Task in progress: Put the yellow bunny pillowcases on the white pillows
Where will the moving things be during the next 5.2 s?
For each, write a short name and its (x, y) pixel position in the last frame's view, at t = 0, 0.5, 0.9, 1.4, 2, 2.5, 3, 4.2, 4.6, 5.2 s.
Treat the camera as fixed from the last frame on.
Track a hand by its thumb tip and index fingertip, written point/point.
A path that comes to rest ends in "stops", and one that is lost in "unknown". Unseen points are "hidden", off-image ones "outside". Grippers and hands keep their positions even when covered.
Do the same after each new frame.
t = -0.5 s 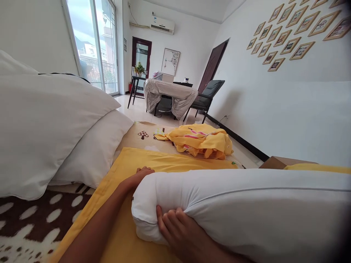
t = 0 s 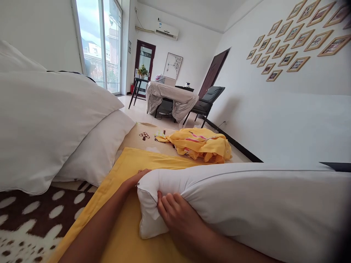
white pillow with dark stripe: (250, 205) (248, 189) (242, 187) (243, 187) (236, 185) (234, 184) (240, 186) (307, 206) (268, 201) (256, 196)
yellow pillowcase: (132, 219) (132, 219) (132, 219) (132, 219) (132, 219) (132, 219) (132, 219) (182, 232) (174, 225) (168, 221)
left hand: (151, 179)/(154, 180) (158, 161)/(161, 169) (166, 207)/(171, 171) (164, 179)/(167, 178) (165, 177)/(166, 178) (163, 177)/(167, 178) (171, 185)/(174, 194) (189, 226)/(186, 223) (168, 213)/(168, 216) (158, 189)/(166, 193)
right hand: (165, 210)/(158, 195) (179, 191)/(171, 176) (180, 183)/(171, 166) (180, 183)/(171, 163) (184, 203)/(176, 177) (184, 190)/(176, 160) (180, 188)/(177, 181) (233, 159)/(235, 163) (193, 180)/(192, 179) (199, 184)/(195, 180)

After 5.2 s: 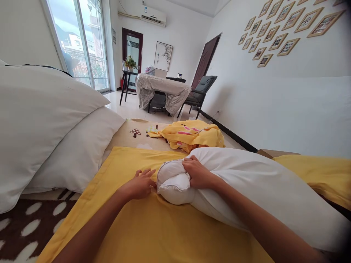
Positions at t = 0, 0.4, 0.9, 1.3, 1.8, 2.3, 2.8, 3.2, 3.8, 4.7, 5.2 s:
white pillow with dark stripe: (247, 186) (249, 190) (249, 193) (250, 192) (241, 186) (231, 175) (237, 180) (243, 180) (245, 187) (248, 198) (262, 205)
yellow pillowcase: (159, 219) (156, 220) (152, 225) (149, 226) (148, 227) (151, 222) (159, 227) (163, 232) (154, 228) (150, 234) (156, 242)
left hand: (148, 188)/(157, 191) (148, 184)/(155, 179) (147, 183)/(156, 173) (150, 175)/(158, 169) (150, 170)/(157, 163) (158, 163)/(163, 161) (161, 209)/(160, 210) (169, 212)/(163, 211) (150, 190)/(142, 198) (155, 165)/(155, 176) unknown
right hand: (190, 178)/(186, 175) (187, 179)/(184, 176) (182, 190)/(181, 189) (171, 190)/(172, 187) (168, 183)/(168, 180) (170, 173)/(167, 172) (176, 170)/(174, 169) (177, 172)/(172, 168) (176, 173)/(176, 172) (171, 183)/(168, 176) unknown

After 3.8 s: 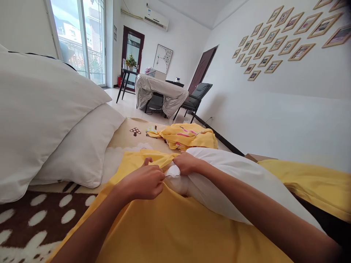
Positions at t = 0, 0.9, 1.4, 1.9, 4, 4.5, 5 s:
white pillow with dark stripe: (239, 183) (242, 191) (252, 197) (261, 202) (256, 200) (244, 196) (235, 193)
yellow pillowcase: (165, 216) (160, 221) (167, 227) (175, 235) (181, 225) (168, 208) (149, 201)
left hand: (160, 183)/(153, 189) (164, 161)/(162, 171) unknown
right hand: (179, 171)/(178, 169) (175, 178)/(172, 173) unknown

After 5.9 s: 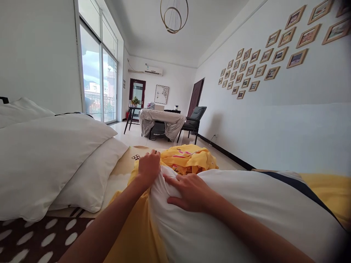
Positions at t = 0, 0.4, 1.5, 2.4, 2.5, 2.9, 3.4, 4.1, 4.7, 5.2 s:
white pillow with dark stripe: (241, 208) (245, 217) (230, 208) (233, 213) (233, 213) (227, 212) (200, 195) (200, 195) (200, 195) (193, 186)
yellow pillowcase: (137, 223) (142, 218) (140, 203) (159, 209) (158, 202) (161, 204) (159, 204) (166, 200) (165, 199) (172, 195)
left hand: (155, 160)/(158, 160) (183, 172)/(188, 169) (187, 166)/(185, 168) (174, 178)/(173, 180) (146, 172)/(146, 176) (140, 182)/(136, 189) (145, 188)/(144, 195) (140, 185)/(142, 190) (125, 178)/(128, 183) (142, 189)/(137, 190)
right hand: (168, 201)/(164, 177) (175, 181)/(173, 176) (197, 195)/(194, 185) (203, 160)/(206, 163) (202, 164)/(204, 164) (201, 173)/(203, 168) (174, 202)/(175, 200) (200, 205)/(202, 212) (140, 191)/(142, 188) (144, 188)/(143, 192)

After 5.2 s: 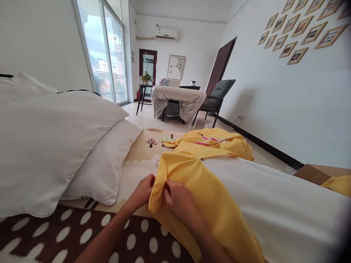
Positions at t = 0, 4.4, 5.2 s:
white pillow with dark stripe: (252, 206) (263, 228) (277, 255)
yellow pillowcase: (203, 201) (195, 197) (191, 208)
left hand: (162, 186)/(155, 186) (151, 176)/(154, 164) unknown
right hand: (165, 187)/(163, 191) (233, 164)/(237, 170) (242, 249)/(227, 236)

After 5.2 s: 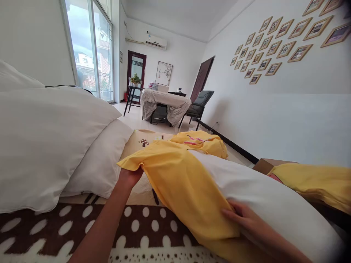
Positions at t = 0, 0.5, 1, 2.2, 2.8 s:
white pillow with dark stripe: (239, 197) (245, 202) (243, 196) (232, 191) (233, 191)
yellow pillowcase: (186, 190) (191, 192) (194, 188) (185, 194) (186, 195)
right hand: (222, 208)/(212, 205) (222, 180)/(216, 183) (218, 173)/(223, 180) (148, 163)/(155, 166) (147, 165)/(154, 168)

